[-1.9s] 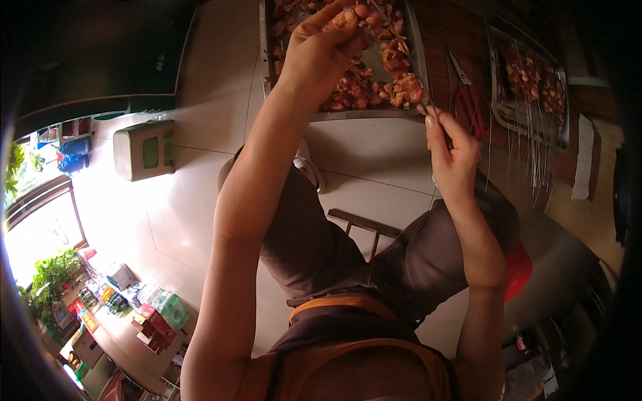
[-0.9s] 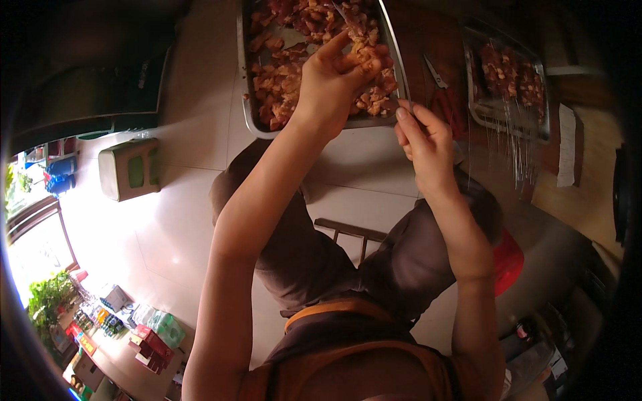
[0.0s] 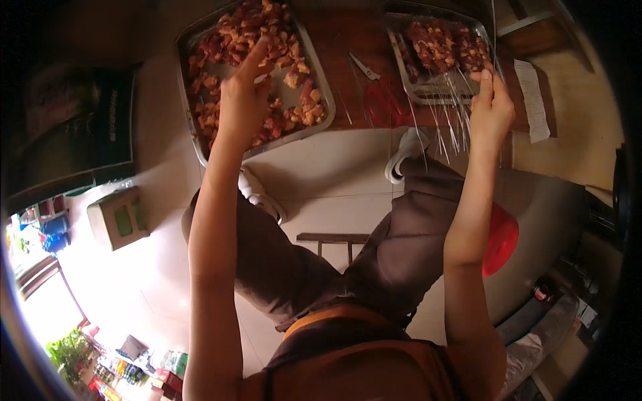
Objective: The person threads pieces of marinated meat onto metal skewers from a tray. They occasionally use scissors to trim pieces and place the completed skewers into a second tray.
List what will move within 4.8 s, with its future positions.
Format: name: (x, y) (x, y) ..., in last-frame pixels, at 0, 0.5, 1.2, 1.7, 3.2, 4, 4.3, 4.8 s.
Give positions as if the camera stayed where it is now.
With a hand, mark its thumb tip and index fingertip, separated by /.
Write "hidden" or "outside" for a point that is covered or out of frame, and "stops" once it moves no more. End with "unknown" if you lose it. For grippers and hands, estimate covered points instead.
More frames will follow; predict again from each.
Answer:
metal skewer: (495, 48) (341, 76) (331, 81) (311, 78) (304, 88) (300, 89) (300, 89) (305, 82)
small red meat piece: hidden hidden hidden (246, 62) (286, 74) (253, 60) (269, 67) (319, 96)
left hand: (265, 84)/(264, 39) (206, 76)/(198, 58) (229, 79)/(215, 44) (228, 65)/(227, 42) (285, 74)/(285, 57) (246, 65)/(246, 50) (257, 73)/(261, 54) (316, 105)/(308, 82)
right hand: (479, 70)/(475, 65) (356, 111)/(345, 105) (349, 117)/(340, 111) (344, 123)/(336, 116) (337, 121)/(336, 115) (338, 124)/(336, 118) (339, 124)/(336, 116) (343, 113)/(342, 107)

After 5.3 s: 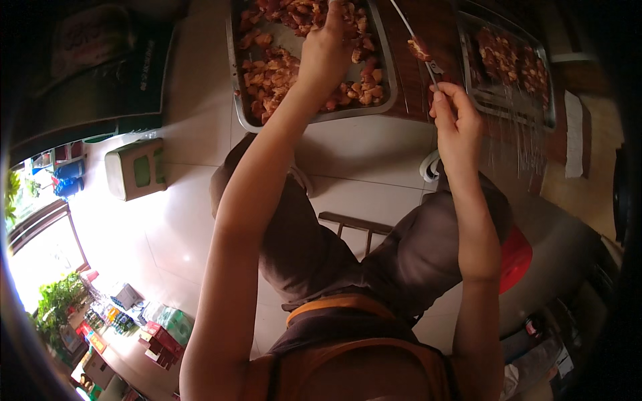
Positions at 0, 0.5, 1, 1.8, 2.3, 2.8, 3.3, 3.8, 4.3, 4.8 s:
metal skewer: (423, 56) (424, 59) (411, 60) (379, 71) (372, 71) (372, 70) (366, 60) (408, 40) (406, 50) (406, 56)
small red meat piece: (418, 49) (419, 50) (407, 55) (382, 74) (375, 75) (376, 75) (371, 66) (406, 38) (404, 47) (404, 54)
pale fat piece: hidden hidden hidden (327, 24) (321, 29) (338, 37) (354, 50) (403, 23) (399, 32) (399, 38)
left hand: (339, 47)/outside (347, 62)/(350, 6) (328, 41)/(318, 5) (315, 23)/(312, 4) (317, 32)/(320, 13) (329, 44)/(338, 29) (366, 59)/(361, 36) (254, 40)/(227, 26) (282, 52)/(273, 17) (291, 36)/(280, 6)
right hand: (436, 95)/(435, 88) (439, 96)/(436, 91) (428, 99)/(424, 96) (411, 110)/(412, 105) (406, 111)/(406, 107) (403, 110)/(404, 105) (389, 98)/(390, 94) (421, 83)/(414, 76) (419, 92)/(411, 86) (421, 100)/(413, 95)

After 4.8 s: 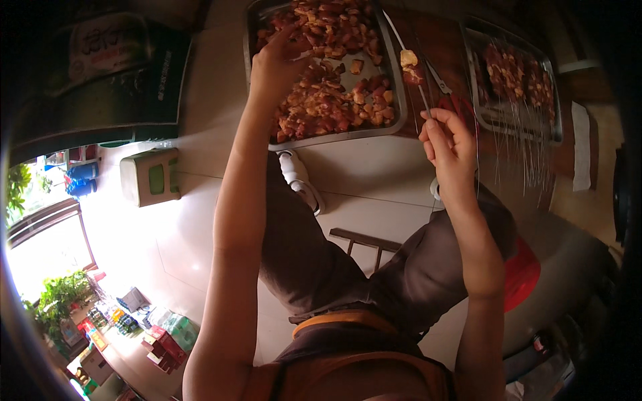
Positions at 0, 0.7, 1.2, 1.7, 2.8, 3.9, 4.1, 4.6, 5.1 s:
red-handled scissors: (449, 98) (449, 98) (449, 98) (449, 98) (432, 82) (446, 101) (444, 99) (390, 129) (377, 106)
metal skewer: (415, 77) (431, 74) (405, 80) (373, 99) (411, 142) stops
small red meat piece: (413, 75) (421, 71) (404, 77) (361, 85) (382, 114) stops
pale fat piece: (408, 59) (417, 55) (397, 62) (352, 77) (374, 107) stops
marinated meat chunk: hidden hidden (329, 51) (309, 40) (313, 42) (310, 46) (315, 40) (341, 40) (338, 48)
left hand: (305, 57)/(294, 26) (359, 79)/(358, 43) (310, 40)/(313, 22) (310, 42)/(295, 13) (307, 44)/(302, 15) (302, 44)/(290, 19) (306, 42)/(293, 19) (330, 42)/(312, 11) (339, 54)/(320, 19)
right hand: (429, 120)/(422, 116) (435, 117)/(428, 113) (421, 122)/(415, 113) (402, 123)/(396, 105) (418, 94)/(424, 80) (442, 117)/(447, 112) (446, 121)/(454, 98) (393, 108)/(374, 144) (365, 93)/(364, 124)

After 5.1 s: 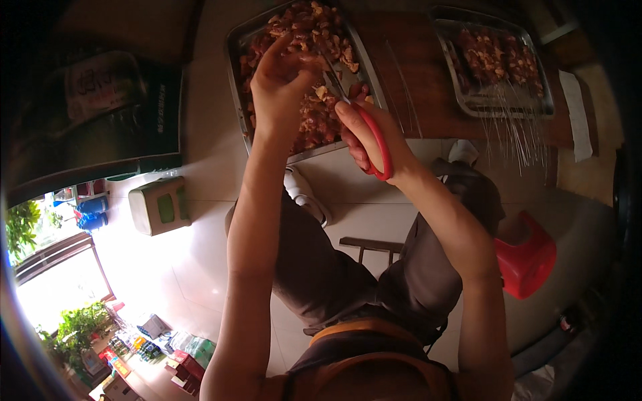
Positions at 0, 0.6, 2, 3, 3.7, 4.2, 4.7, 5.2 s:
red-handled scissors: (353, 114) (340, 126) (378, 131) (352, 157) (413, 88) stops
metal skewer: (388, 143) (388, 143) (388, 143) (388, 143) (388, 143) (377, 95) (400, 72) (361, 107)
small red meat piece: (366, 120) (366, 120) (366, 120) (366, 120) (366, 120) (377, 90) (389, 57) (368, 100)
pale fat piece: (358, 115) (358, 115) (358, 115) (358, 115) (358, 115) (369, 81) (381, 43) (356, 87)
marinated meat chunk: (312, 64) (299, 81) hidden hidden hidden hidden hidden hidden
left hand: (313, 70)/(291, 39) (290, 82)/(261, 51) (275, 71)/(271, 50) (295, 86)/(294, 66) (270, 78)/(265, 65) (269, 87)/(260, 60) (355, 91)/(349, 54) (288, 64)/(288, 48)
right hand: (341, 104)/(346, 133) (325, 121)/(340, 139) (388, 99)/(355, 143) (354, 130)/(334, 168) (415, 98)/(419, 81) (404, 113)/(404, 102) (423, 113)/(421, 108) (404, 140)/(401, 133)

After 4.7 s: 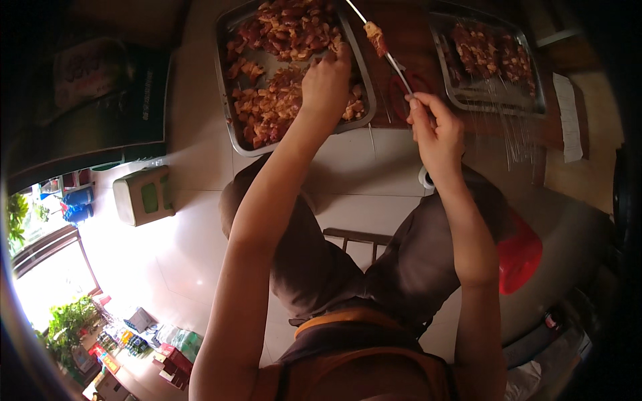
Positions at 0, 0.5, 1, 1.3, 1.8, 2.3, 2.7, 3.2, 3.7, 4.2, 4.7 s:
metal skewer: (390, 58) (361, 91) (340, 95) (342, 95) (345, 92) (348, 84) (349, 80) (402, 67) (397, 76) (396, 76) (356, 92)
small red meat piece: (380, 45) (361, 87) (351, 97) (353, 96) (356, 94) (374, 86) (389, 80) (407, 73) (402, 83) (403, 84) (377, 105)
pale fat piece: (372, 31) (350, 73) (334, 80) (337, 78) (341, 76) (348, 75) (345, 71) (397, 56) (392, 66) (394, 70) (362, 93)
red meat piece: hidden (292, 47) (277, 46) (279, 47) (305, 50) (327, 63) (329, 57) (386, 38) (379, 49) (381, 52) (343, 81)
red meat piece: hidden hidden hidden hidden hidden hidden hidden hidden hidden (335, 52) (289, 45)
left hand: (343, 79)/(339, 42) (276, 48)/(278, 34) (268, 50)/(261, 39) (272, 51)/(263, 36) (297, 52)/(289, 34) (325, 62)/(316, 47) (338, 72)/(314, 46) (351, 87)/(338, 32) (326, 68)/(309, 38) (334, 54)/(317, 30) (284, 45)/(279, 27)
right hand: (412, 103)/(410, 98) (392, 129)/(388, 122) (375, 126)/(375, 119) (378, 126)/(378, 118) (381, 123)/(380, 113) (372, 117)/(371, 109) (372, 109)/(369, 105) (417, 99)/(410, 95) (415, 109)/(408, 106) (414, 114)/(409, 110) (391, 127)/(391, 120)

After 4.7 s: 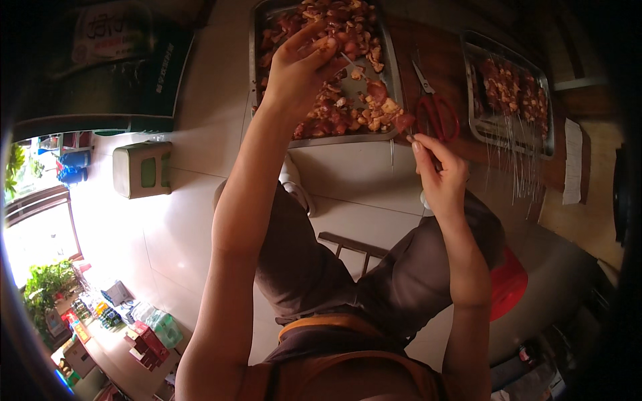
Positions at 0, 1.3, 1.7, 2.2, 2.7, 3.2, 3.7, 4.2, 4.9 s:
metal skewer: (388, 106) (465, 77) hidden hidden hidden hidden hidden hidden hidden
metal skewer: (391, 139) (391, 139) (391, 139) (389, 138) (373, 151) (434, 95) (392, 103) (377, 98) (383, 98)
small red meat piece: (402, 121) (471, 91) hidden hidden hidden hidden hidden hidden hidden
pale fat piece: (390, 107) (463, 73) hidden hidden hidden hidden hidden hidden hidden
red meat piece: (377, 92) (459, 56) hidden hidden hidden hidden hidden hidden hidden
red meat piece: (332, 46) (452, 39) hidden hidden hidden hidden hidden hidden hidden
fatty meat piece: hidden hidden hidden hidden hidden (286, 30) (320, 48) (333, 44) (353, 57)
left hand: (329, 44)/(324, 26) (379, 94)/(363, 61) (314, 67)/(312, 22) (307, 57)/(298, 26) (318, 45)/(329, 39) (302, 47)/(291, 20) (314, 52)/(306, 27) (331, 50)/(324, 24) (354, 59)/(338, 32)
right hand: (415, 146)/(415, 139) (476, 122)/(479, 113) (470, 129)/(473, 124) (393, 159)/(395, 166) (398, 180)/(400, 175) (431, 139)/(417, 136) (414, 145)/(410, 134) (409, 148)/(404, 131) (413, 149)/(409, 132)

